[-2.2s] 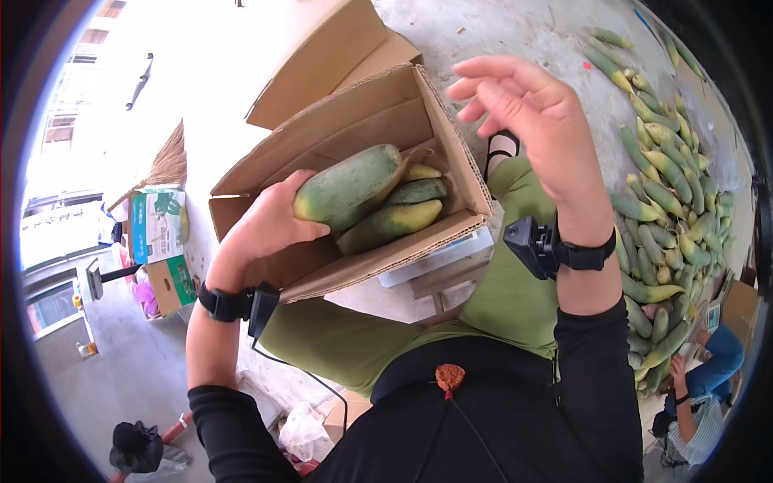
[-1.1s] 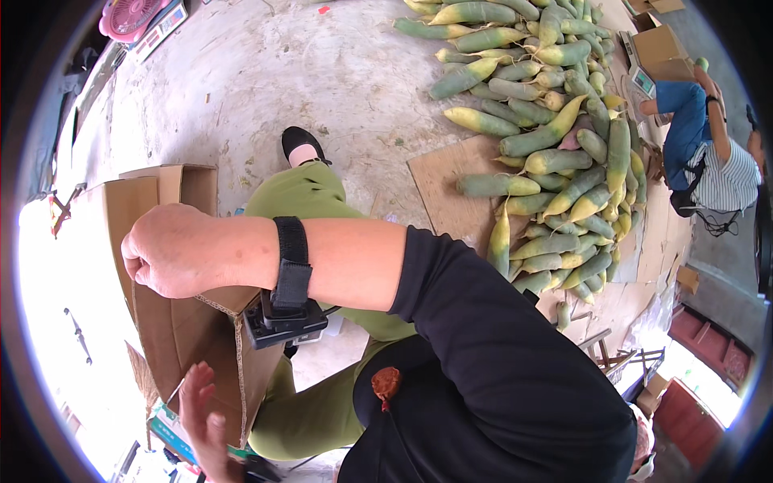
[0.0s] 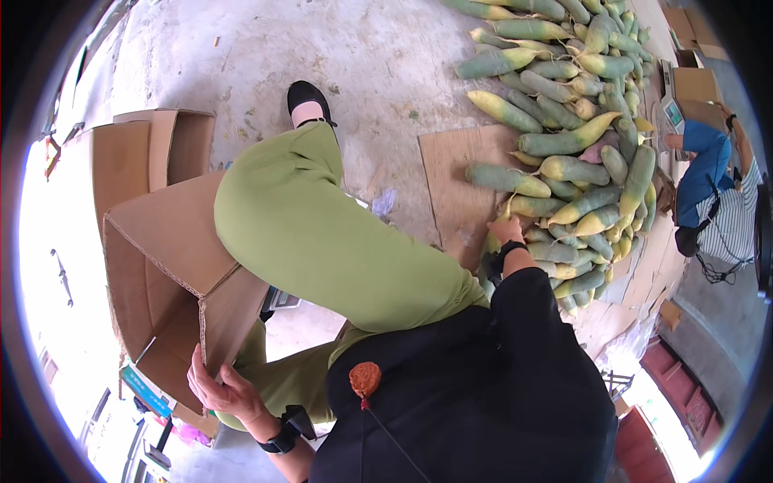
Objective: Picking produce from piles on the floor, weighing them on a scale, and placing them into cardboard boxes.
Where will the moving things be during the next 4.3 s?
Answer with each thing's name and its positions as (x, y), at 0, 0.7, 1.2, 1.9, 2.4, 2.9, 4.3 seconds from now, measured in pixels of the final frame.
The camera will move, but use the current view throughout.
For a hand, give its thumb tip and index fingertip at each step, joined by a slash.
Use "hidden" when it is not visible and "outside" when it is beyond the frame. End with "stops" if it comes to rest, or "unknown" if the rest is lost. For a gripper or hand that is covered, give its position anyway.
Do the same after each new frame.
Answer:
yellow-green radish with long root: (493, 245) (467, 241) (479, 230) (113, 80) (110, 420) (186, 287) (191, 267)
left hand: (222, 364)/(193, 347) (222, 352)/(196, 343) (229, 349)/(201, 338) (222, 383)/(174, 356) (193, 363)/(141, 324) (203, 321)/(180, 282) (221, 381)/(197, 365)
right hand: (490, 223)/(506, 219) (455, 217)/(457, 213) (495, 177)/(488, 191) unknown

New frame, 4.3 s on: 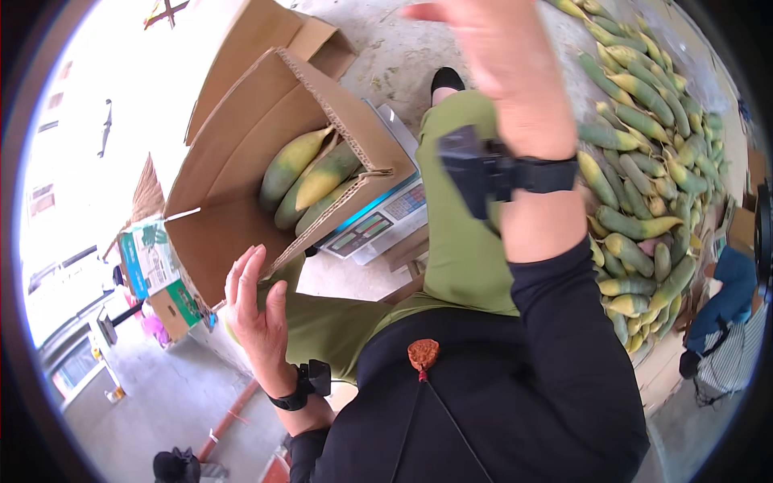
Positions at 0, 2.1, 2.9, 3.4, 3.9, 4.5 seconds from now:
long green radish: hidden outside (245, 213) (298, 196) (311, 218) (311, 218)
left hand: (276, 281)/(259, 252) (205, 290)/(176, 260) (247, 244)/(233, 211) (287, 223)/(269, 190) (273, 217)/(270, 190) (239, 260)/(226, 237)

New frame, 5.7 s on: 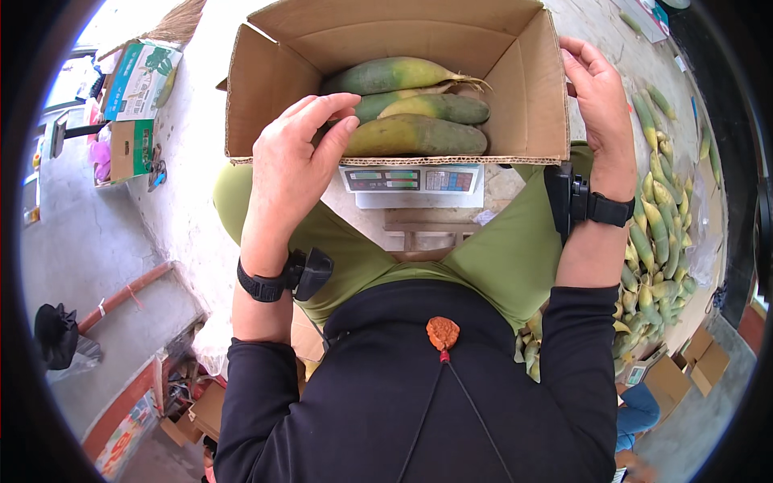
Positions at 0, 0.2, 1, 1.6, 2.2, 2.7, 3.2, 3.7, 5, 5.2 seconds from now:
open brown cardboard box: (396, 85) (397, 85) (400, 88) (400, 88) (400, 88) (400, 88) (400, 88) (400, 88) (391, 67) (387, 69)
left hand: (350, 119)/(353, 100) (350, 117)/(353, 102) (350, 117)/(352, 106) (343, 109)/(347, 101) (307, 106)/(318, 98) (295, 100)/(304, 97) (290, 101)/(299, 100) (285, 102)/(297, 101) (263, 107)/(273, 121) (257, 108)/(268, 122)
right hand: (562, 50)/(552, 40) (563, 51)/(552, 41) (584, 77)/(578, 66) (606, 110)/(599, 102) (596, 120)/(595, 114) (588, 125)/(589, 118) (586, 126)/(589, 119) (582, 121)/(583, 115) (608, 290)/(614, 293) (604, 289)/(614, 292)

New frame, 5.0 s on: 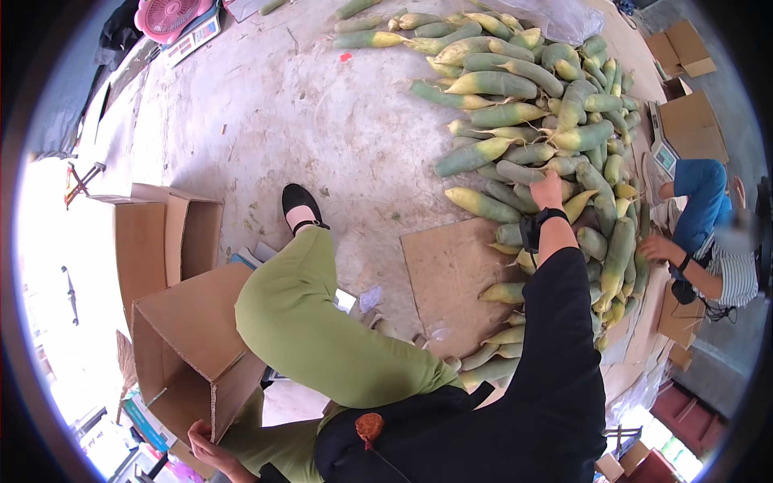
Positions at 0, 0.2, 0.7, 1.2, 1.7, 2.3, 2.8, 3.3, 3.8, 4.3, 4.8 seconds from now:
open brown cardboard box: (193, 350) (195, 351) (195, 350) (195, 348) (198, 349) (185, 368) (185, 368) (197, 365) (194, 364) (194, 367) (196, 356)
small pale green radish: (522, 174) (521, 174) (518, 176) (511, 183) (497, 209) (301, 187) (194, 391) (216, 370) stops
left hand: (188, 432)/(201, 424) (188, 433)/(201, 425) (190, 435)/(202, 427) (191, 433)/(202, 424) (192, 431)/(202, 422) (204, 428)/(207, 419) (200, 421)/(167, 405) (193, 408)/(173, 389) (190, 423)/(181, 413) (191, 421)/(187, 410) (195, 429)/(194, 421)
right hand: (535, 183)/(545, 172) (531, 187)/(543, 173) (537, 187)/(545, 179) (519, 202)/(526, 208) (498, 216)/(493, 219) (371, 197)/(379, 233) (153, 415)/(164, 415) (166, 333)/(167, 314) (166, 333)/(167, 320) (166, 336)/(166, 323) (168, 318)/(167, 304)

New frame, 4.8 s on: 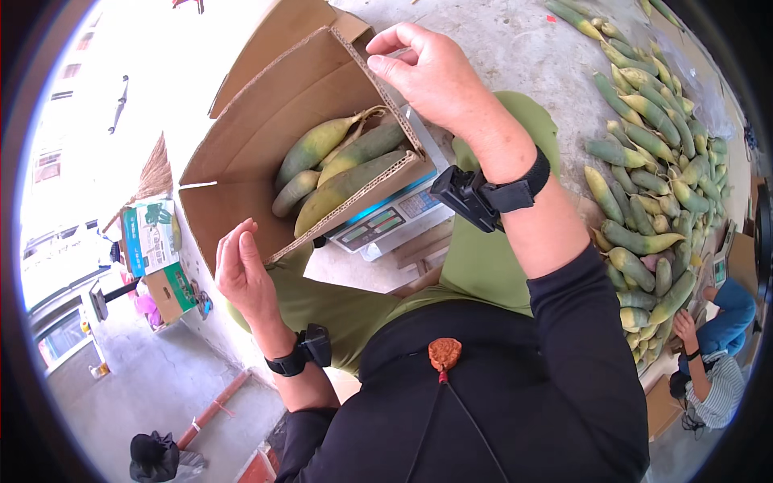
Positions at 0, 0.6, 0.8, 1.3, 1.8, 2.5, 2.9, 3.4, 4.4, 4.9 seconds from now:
open brown cardboard box: (302, 151) (302, 151) (302, 151) (302, 151) (302, 151) (306, 148) (223, 162) (197, 326) (333, 394) (333, 394)
left hand: (247, 230)/(251, 221) (244, 240)/(249, 231) (246, 242)/(251, 232) (244, 241)/(250, 231) (210, 240)/(199, 225) (228, 208)/(227, 220) (164, 241)/(173, 250) (199, 397)/(206, 400) (318, 446)/(317, 447) (228, 306)/(231, 301)
right hand: (374, 61)/(376, 54) (376, 56)/(382, 52) (379, 58)/(383, 54) (366, 55)/(370, 52) (359, 74)/(380, 69) (399, 67)/(432, 66) outside (139, 254)/(148, 237) (236, 318)/(248, 306) (288, 109)/(308, 100)

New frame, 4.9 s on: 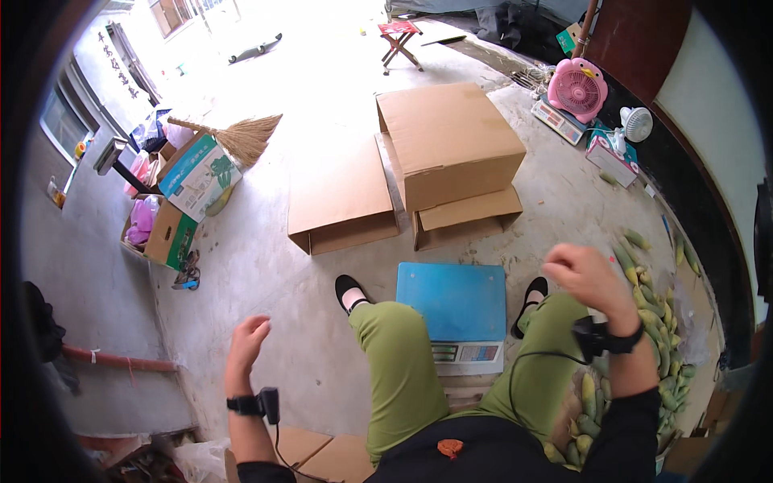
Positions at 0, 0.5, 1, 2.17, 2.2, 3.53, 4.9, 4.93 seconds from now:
empty brown cardboard box: (341, 196) (341, 196) (345, 185) (483, 190) (517, 210) (568, 304) (529, 294) (529, 294)
left hand: (266, 323)/(268, 320) (325, 231)/(327, 239) (326, 211)/(331, 213) (312, 323)/(311, 306) (346, 325)/(345, 307) (450, 342)/(473, 309) (448, 333)/(449, 315) (448, 334)/(449, 315)
right hand: (554, 267)/(556, 267) (498, 287)/(498, 288) (486, 307)/(487, 307) (535, 267)/(539, 255) (539, 267)/(541, 255) (556, 267)/(560, 251) (541, 414)/(535, 415) (540, 416)/(534, 417)

